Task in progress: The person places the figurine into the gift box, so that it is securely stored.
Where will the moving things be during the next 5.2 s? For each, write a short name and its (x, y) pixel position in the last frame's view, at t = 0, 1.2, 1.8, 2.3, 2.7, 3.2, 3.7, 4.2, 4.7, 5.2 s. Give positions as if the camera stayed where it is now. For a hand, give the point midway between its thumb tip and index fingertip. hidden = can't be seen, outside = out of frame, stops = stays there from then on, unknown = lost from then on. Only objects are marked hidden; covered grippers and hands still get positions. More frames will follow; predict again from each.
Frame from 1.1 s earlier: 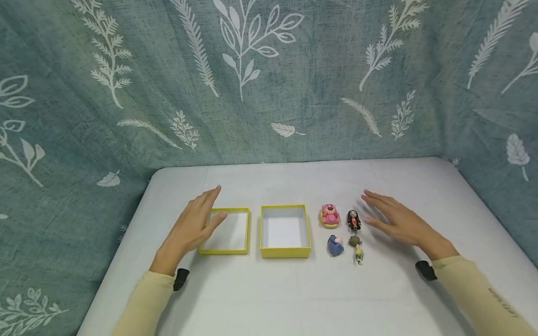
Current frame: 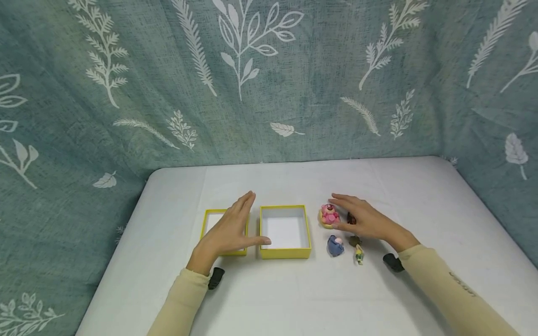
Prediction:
pink bear figurine: (330, 216) (330, 216) (330, 215) (330, 215) (328, 215) (326, 211) (318, 211) (311, 213) (302, 217) (292, 223)
left hand: (269, 214) (273, 224) stops
right hand: (335, 212) (334, 214) (334, 214) (334, 214) (332, 214) (331, 210) (323, 211) (316, 213) (307, 218) (298, 222)

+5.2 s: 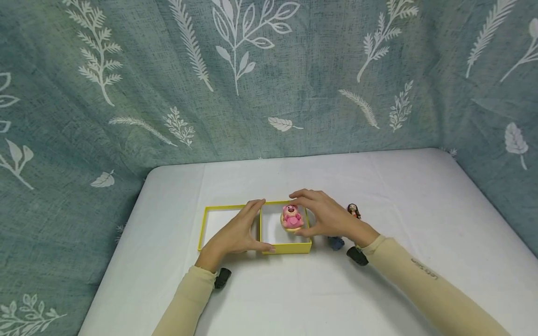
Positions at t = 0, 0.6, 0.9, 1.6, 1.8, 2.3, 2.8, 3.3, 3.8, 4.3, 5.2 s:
pink bear figurine: (292, 218) (291, 220) (289, 221) (279, 223) (276, 224) stops
right hand: (297, 217) (296, 219) (295, 220) (285, 221) (282, 222) stops

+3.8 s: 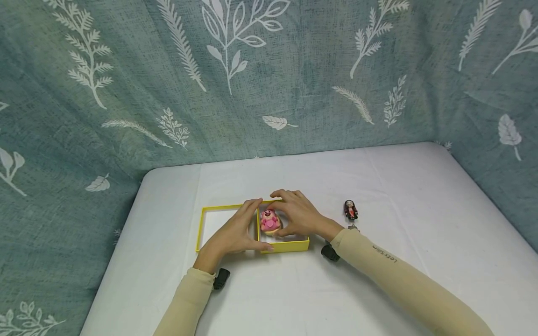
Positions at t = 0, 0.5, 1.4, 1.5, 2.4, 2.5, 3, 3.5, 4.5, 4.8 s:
right hand: (277, 221) (277, 221) (276, 220) (276, 220) (275, 220) (275, 220) (275, 220) (275, 220) (289, 212) (309, 207)

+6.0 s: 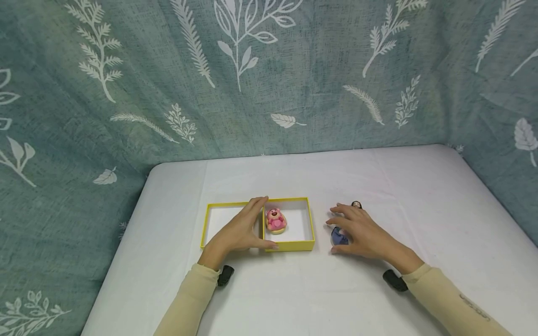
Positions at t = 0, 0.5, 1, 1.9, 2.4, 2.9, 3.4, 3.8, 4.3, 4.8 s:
blue donkey figurine: (340, 237) (340, 237) (339, 236) (340, 237) (341, 236) (341, 235) (338, 232) (329, 224) (319, 219) (310, 217)
right hand: (334, 236) (343, 235) (340, 235) (342, 235) (342, 234) (343, 233) (339, 229) (332, 224) (322, 218) (313, 217)

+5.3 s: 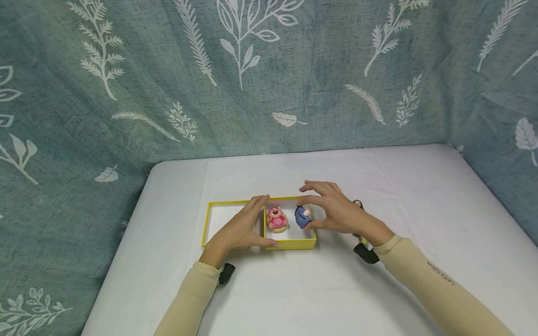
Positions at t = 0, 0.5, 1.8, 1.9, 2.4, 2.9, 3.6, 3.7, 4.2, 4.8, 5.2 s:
blue donkey figurine: (303, 217) (300, 219) (286, 225) (284, 225) (279, 225) (277, 227) (277, 231) stops
right hand: (307, 218) (304, 219) (288, 225) (287, 225) (282, 226) (280, 229) (281, 233) stops

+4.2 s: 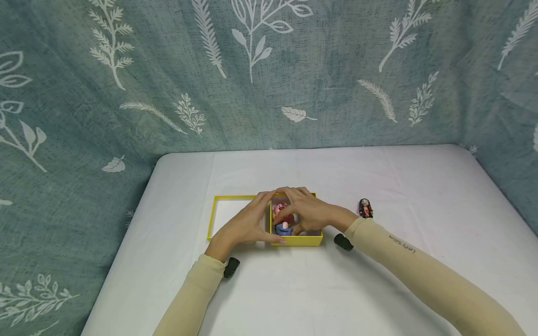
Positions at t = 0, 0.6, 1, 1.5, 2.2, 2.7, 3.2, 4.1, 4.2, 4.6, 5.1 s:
right hand: (289, 230) (290, 231) (290, 230) (289, 231) (290, 230) (289, 231) (289, 229) (356, 202) (362, 202) (366, 206) (366, 206)

